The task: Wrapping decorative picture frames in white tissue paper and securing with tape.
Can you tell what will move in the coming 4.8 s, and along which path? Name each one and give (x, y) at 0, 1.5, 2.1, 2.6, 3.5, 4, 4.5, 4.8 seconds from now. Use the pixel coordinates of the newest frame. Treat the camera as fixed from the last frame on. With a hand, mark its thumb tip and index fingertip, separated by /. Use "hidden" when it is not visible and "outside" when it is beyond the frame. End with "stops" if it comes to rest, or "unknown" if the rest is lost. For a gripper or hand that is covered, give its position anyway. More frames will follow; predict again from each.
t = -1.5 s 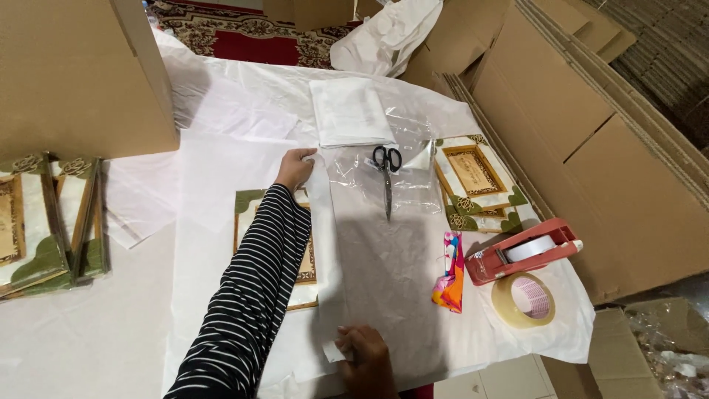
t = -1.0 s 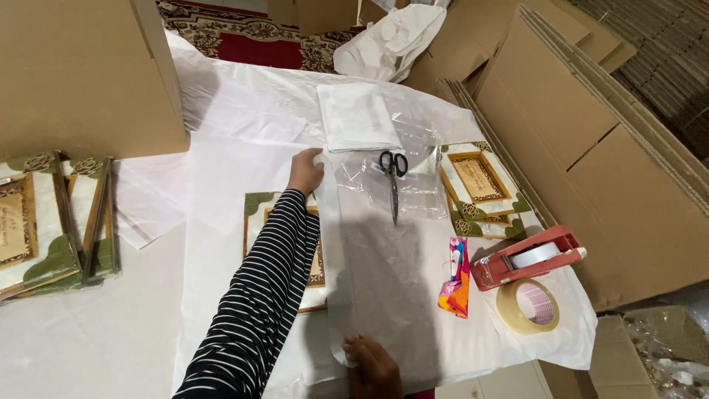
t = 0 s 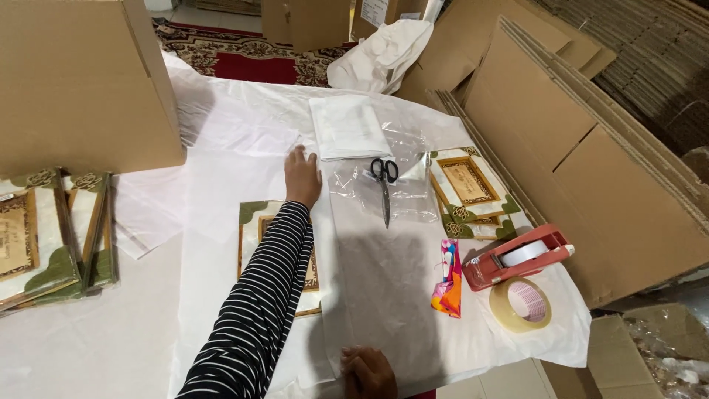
left hand: (319, 169)/(314, 157) (321, 167)/(315, 159) (312, 170)/(321, 168) (312, 175)/(319, 164) (313, 176)/(319, 166) (313, 172)/(317, 164) (324, 172)/(319, 174) (326, 181)/(324, 170)

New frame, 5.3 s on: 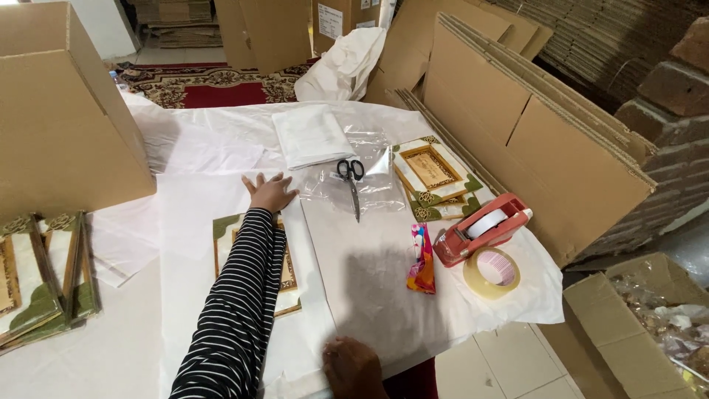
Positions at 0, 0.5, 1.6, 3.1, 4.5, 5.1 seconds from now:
right hand: (327, 356)/(329, 352) (327, 354)/(329, 351) (319, 329)/(320, 312) (310, 338)/(324, 305) (313, 351)/(334, 314) (304, 343)/(321, 307)

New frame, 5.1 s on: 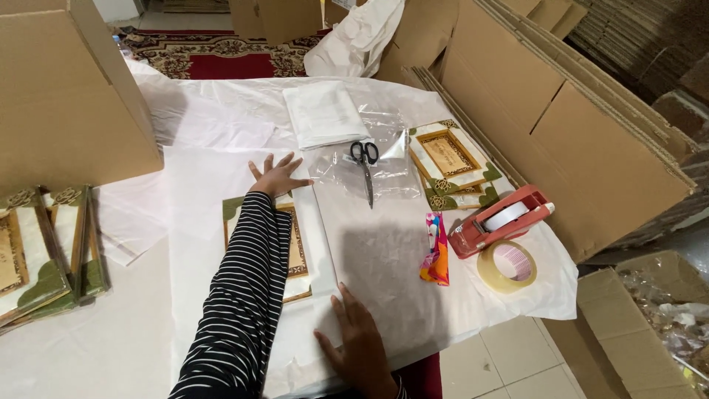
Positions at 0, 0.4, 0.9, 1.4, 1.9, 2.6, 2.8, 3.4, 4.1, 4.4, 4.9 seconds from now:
left hand: (314, 182)/(300, 160) (313, 184)/(303, 160) (315, 184)/(306, 178) (315, 184)/(305, 180) (315, 189)/(310, 186) (315, 190)/(310, 186) (315, 189)/(310, 186) (316, 191)/(311, 186) (313, 189)/(310, 187) (308, 187)/(306, 183) (310, 184)/(307, 170)
right hand: (316, 332)/(333, 296) (316, 331)/(333, 298) (313, 338)/(323, 303) (308, 343)/(319, 304) (305, 348)/(315, 308) (300, 353)/(315, 316) (297, 354)/(318, 316) (317, 372)/(329, 349) (309, 347)/(319, 309) stops

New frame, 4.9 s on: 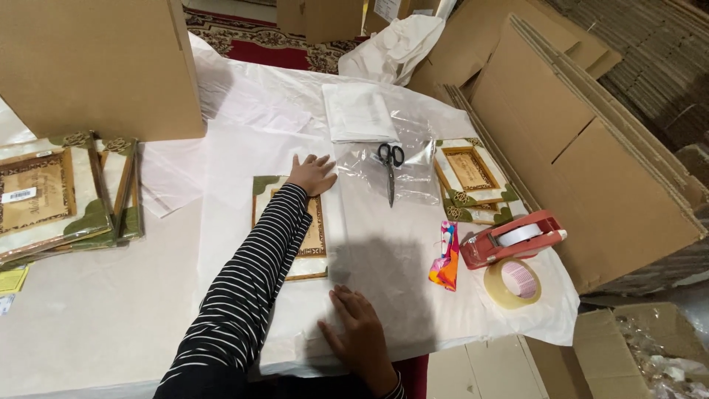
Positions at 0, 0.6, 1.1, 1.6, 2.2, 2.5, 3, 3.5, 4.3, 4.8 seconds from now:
white tissue paper sheet: (273, 233) (271, 233) (271, 233) (270, 233) (297, 227) stops
left hand: (338, 174)/(336, 161) (318, 181)/(312, 160) (228, 235)/(206, 212) (223, 237)/(215, 205) (301, 223)/(306, 194) (275, 209)/(270, 181) (286, 188)/(278, 155) (295, 188)/(279, 155) (287, 150)/(274, 137) (277, 189)/(268, 170)

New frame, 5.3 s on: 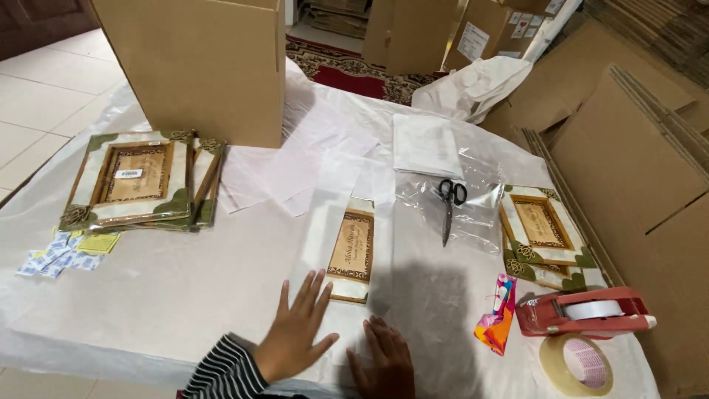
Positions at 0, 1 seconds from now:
left hand: (340, 335)/(331, 283) (300, 342)/(312, 305)

